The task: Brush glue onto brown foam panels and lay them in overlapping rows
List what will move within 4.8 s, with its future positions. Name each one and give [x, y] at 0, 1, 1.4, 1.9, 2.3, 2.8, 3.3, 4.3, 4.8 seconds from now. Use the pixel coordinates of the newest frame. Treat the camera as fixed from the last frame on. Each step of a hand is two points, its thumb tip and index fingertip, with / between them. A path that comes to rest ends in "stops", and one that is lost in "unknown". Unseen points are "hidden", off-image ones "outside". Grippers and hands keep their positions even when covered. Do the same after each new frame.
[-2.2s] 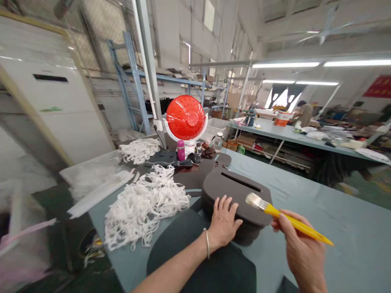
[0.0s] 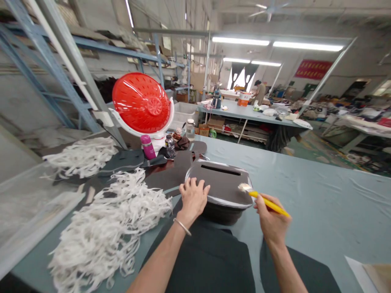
yellow-handled glue brush: [264, 201] [248, 174] [270, 192] [264, 190] [274, 201] outside outside outside outside
brown slotted foam panel: [219, 184] [219, 184] [218, 185] [213, 180] [253, 184] [306, 275] [304, 292] stops
left hand: [207, 186]/[204, 181] [206, 187]/[204, 181] [239, 185]/[238, 183] [249, 179]/[245, 181] [267, 185]/[266, 180] [300, 251]/[293, 251] [286, 275]/[276, 276] [278, 275]/[272, 270] [279, 267]/[270, 257]
right hand: [261, 198]/[260, 196] [246, 172]/[245, 173] [263, 188]/[262, 183] [257, 189]/[254, 188] [264, 192]/[261, 193] outside outside [351, 291]/[352, 291] [348, 291]/[351, 292]

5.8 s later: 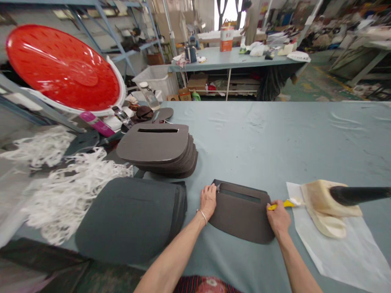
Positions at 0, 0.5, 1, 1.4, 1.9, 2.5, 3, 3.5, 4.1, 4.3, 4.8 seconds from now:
left hand: [213, 193]/[217, 189] [214, 190]/[214, 183] [213, 188]/[217, 186] [213, 188]/[217, 184] [212, 187]/[213, 183] [213, 188]/[212, 184] [216, 186]/[216, 180] [216, 186]/[218, 182] [215, 183]/[217, 179] stops

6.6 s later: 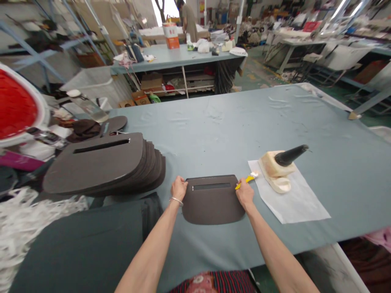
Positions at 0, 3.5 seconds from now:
dark green fabric panel: [79, 251] outside
left hand: [186, 183]/[184, 182] [42, 279]/[50, 269]

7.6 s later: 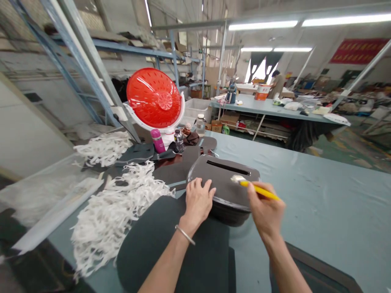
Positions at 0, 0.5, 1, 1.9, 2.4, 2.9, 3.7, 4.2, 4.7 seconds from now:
yellow-handled glue brush: [255, 188] [248, 167] [241, 159] [291, 197] outside outside outside outside outside
brown slotted foam panel: [224, 181] [224, 181] [224, 181] [220, 182] [291, 268] outside outside outside outside
left hand: [212, 188]/[210, 180] [212, 190]/[210, 180] [212, 190]/[210, 181] [263, 184]/[259, 183] [339, 271]/[336, 254] outside outside/[290, 287] stops
right hand: [249, 187]/[249, 186] [243, 166]/[241, 168] [241, 160]/[238, 160] [286, 192]/[280, 192] unknown

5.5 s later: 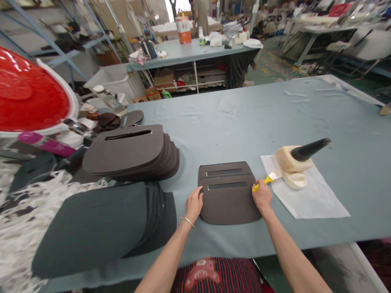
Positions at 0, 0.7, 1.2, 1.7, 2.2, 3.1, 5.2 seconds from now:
yellow-handled glue brush: [265, 181] [271, 185] [249, 196] [219, 212] [269, 208] [269, 188] [324, 186]
dark green fabric panel: [92, 228] [92, 228] [148, 231] [201, 234] [231, 223] [232, 219] [223, 173]
left hand: [201, 194]/[202, 187] [167, 203]/[158, 193] unknown

